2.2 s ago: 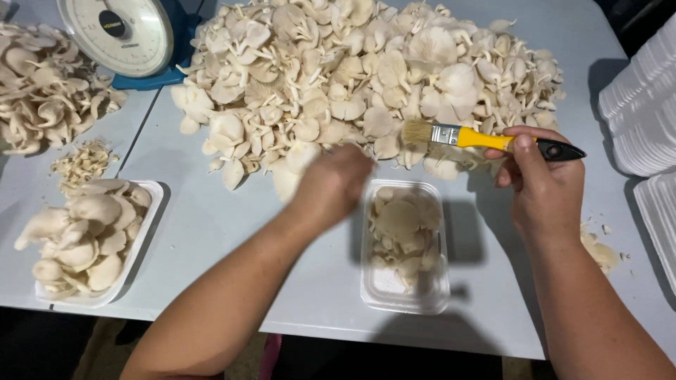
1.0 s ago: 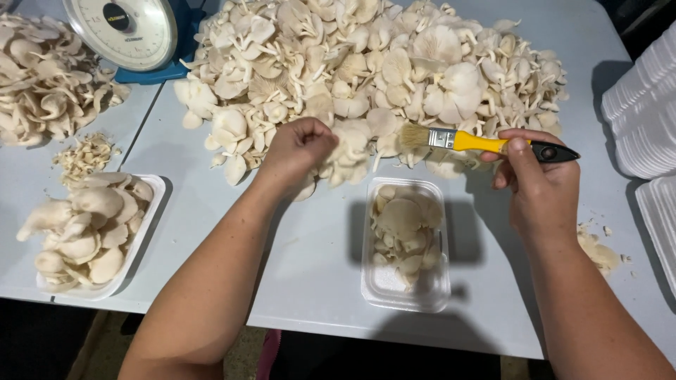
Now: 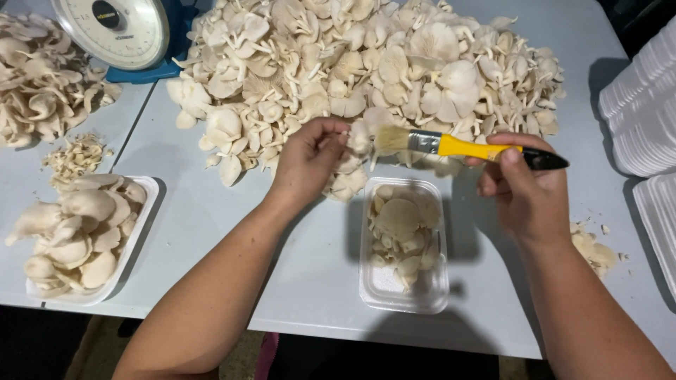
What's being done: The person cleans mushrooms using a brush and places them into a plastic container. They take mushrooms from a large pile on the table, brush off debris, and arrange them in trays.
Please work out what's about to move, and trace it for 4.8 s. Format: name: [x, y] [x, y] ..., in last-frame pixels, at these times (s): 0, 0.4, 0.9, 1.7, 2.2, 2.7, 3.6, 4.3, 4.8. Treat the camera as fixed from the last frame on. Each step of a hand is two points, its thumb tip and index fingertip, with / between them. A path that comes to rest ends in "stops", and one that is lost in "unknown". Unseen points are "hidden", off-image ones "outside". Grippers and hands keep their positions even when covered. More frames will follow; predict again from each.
yellow and black paintbrush: [470, 150] [469, 150] [459, 159] [476, 150] [488, 140] [480, 146] [482, 145] [481, 146] [489, 142]
small oyster mushroom: [359, 137] [366, 136] [365, 157] [363, 151] [385, 171] [401, 201] [433, 257] stops
left hand: [344, 140]/[350, 130] [347, 140]/[351, 135] [361, 147]/[358, 153] [350, 145]/[338, 141] [377, 188]/[374, 171] [438, 282]/[423, 257] [393, 196]/[392, 187] [297, 109]/[297, 87] [449, 288]/[464, 276]
right hand: [504, 153]/[493, 142] [494, 148]/[483, 143] [491, 159]/[477, 151] [509, 150]/[498, 142] [520, 134]/[506, 132] [504, 144]/[497, 139] [509, 140]/[498, 137] [507, 141]/[497, 139] [515, 137]/[505, 137]

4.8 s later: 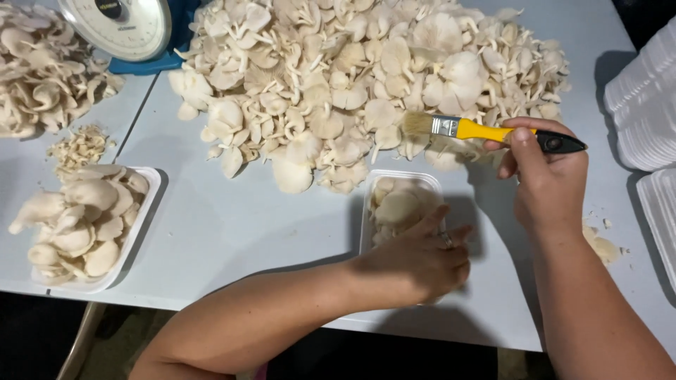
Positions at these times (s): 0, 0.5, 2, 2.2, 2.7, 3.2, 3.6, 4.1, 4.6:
yellow and black paintbrush: [490, 133] [495, 132] [495, 131] [496, 131] [465, 144] [477, 139] [487, 137] stops
small oyster mushroom: hidden hidden hidden [337, 48] [373, 129] [380, 137] [400, 190] [424, 252] [424, 252]
left hand: [448, 279]/[463, 267] [441, 246]/[438, 245] [341, 82]/[346, 72] [326, 90]/[344, 102] [361, 131]/[364, 124] [366, 141]/[376, 135] [415, 243]/[421, 246] [365, 152]/[367, 162] [399, 177]/[408, 190]
right hand: [517, 128]/[507, 128] [521, 127]/[513, 125] [521, 128]/[508, 126] [523, 127]/[511, 127] [499, 144]/[486, 138] [512, 134]/[498, 130] [511, 132]/[503, 131] stops

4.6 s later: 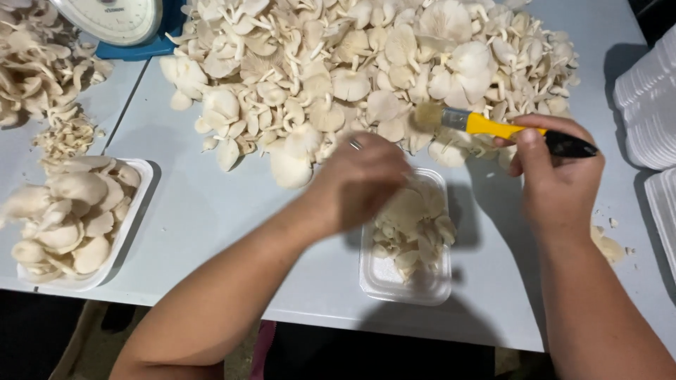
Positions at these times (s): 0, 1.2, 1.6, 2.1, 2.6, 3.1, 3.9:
yellow and black paintbrush: [501, 130] [504, 130] [503, 130] [493, 135] [492, 136] stops
oyster mushroom cluster: [353, 161] [353, 161] [353, 161] [354, 151] [336, 128] [342, 117] [355, 137]
left hand: [403, 173]/[412, 186] [456, 253]/[436, 229] [435, 198]/[436, 211] [341, 142]/[347, 132] [314, 126]/[322, 101] [357, 161]/[370, 164] [331, 136]/[352, 129]
right hand: [524, 128]/[516, 123] [526, 133]/[515, 125] [528, 132]/[516, 125] [515, 135]/[506, 128] stops

